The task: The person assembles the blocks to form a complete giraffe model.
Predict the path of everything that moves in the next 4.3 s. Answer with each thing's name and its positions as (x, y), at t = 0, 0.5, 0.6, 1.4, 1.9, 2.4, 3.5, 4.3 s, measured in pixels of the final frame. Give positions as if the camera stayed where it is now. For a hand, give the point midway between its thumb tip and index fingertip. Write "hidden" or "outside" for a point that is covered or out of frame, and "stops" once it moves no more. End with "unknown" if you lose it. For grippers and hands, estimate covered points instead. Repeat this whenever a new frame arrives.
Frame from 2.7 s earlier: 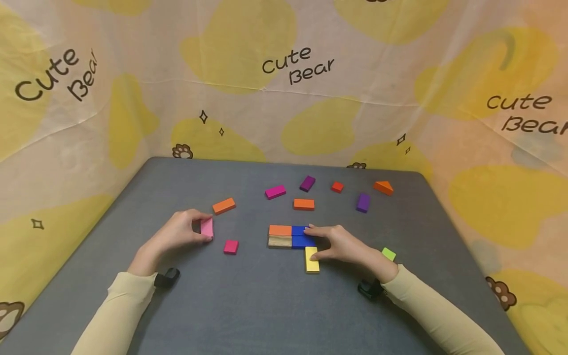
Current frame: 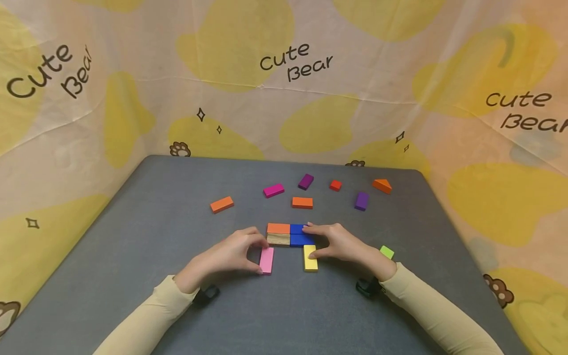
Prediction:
hot pink square block: (228, 247) (228, 247) (228, 247) (228, 247) (228, 247) (228, 247) (240, 250) (260, 273)
left hand: (263, 261) (259, 263) (260, 262) (263, 259) (263, 259) (240, 239) (235, 252) (256, 276)

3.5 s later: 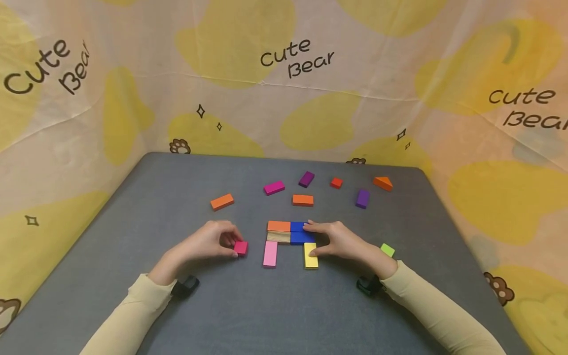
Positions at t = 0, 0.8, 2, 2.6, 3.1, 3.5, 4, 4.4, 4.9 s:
hot pink square block: (240, 248) (261, 271) (264, 272) (267, 272) stops
left hand: (236, 250) (257, 274) (254, 272) (256, 271) (256, 271) (256, 271) (271, 244) stops

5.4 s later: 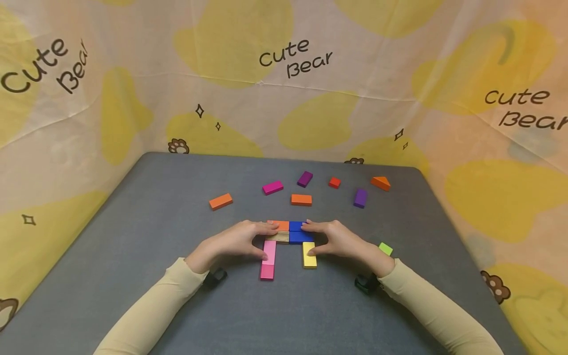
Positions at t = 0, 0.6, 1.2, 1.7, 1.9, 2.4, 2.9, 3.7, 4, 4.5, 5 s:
lime green square block: (385, 248) (385, 248) (385, 248) (385, 250) (382, 249) (371, 247) (345, 254) (318, 273) stops

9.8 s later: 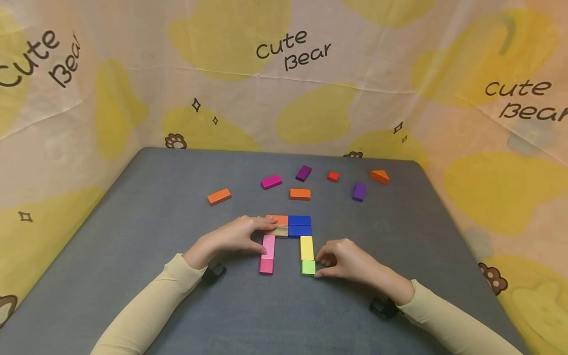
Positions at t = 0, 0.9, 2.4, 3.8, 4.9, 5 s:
violet rectangular block: (359, 191) (359, 191) (359, 192) (329, 218) (319, 225) (319, 225)
right hand: (313, 272) (313, 272) (357, 192) (327, 221) (316, 228) (316, 228)

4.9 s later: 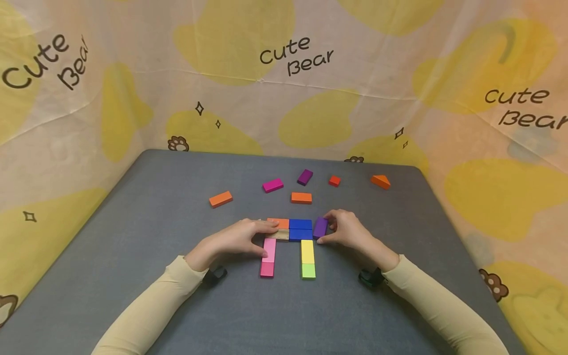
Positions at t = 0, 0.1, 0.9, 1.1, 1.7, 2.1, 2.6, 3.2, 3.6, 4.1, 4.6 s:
orange rectangular block: (301, 197) (301, 197) (301, 197) (301, 197) (301, 197) (301, 197) (303, 196) (305, 197) (305, 196) (315, 197) (325, 202)
right hand: (318, 231) (318, 231) (317, 232) (319, 217) (307, 191) (295, 196) (299, 195) (302, 196) (303, 196) (312, 198) (323, 203)

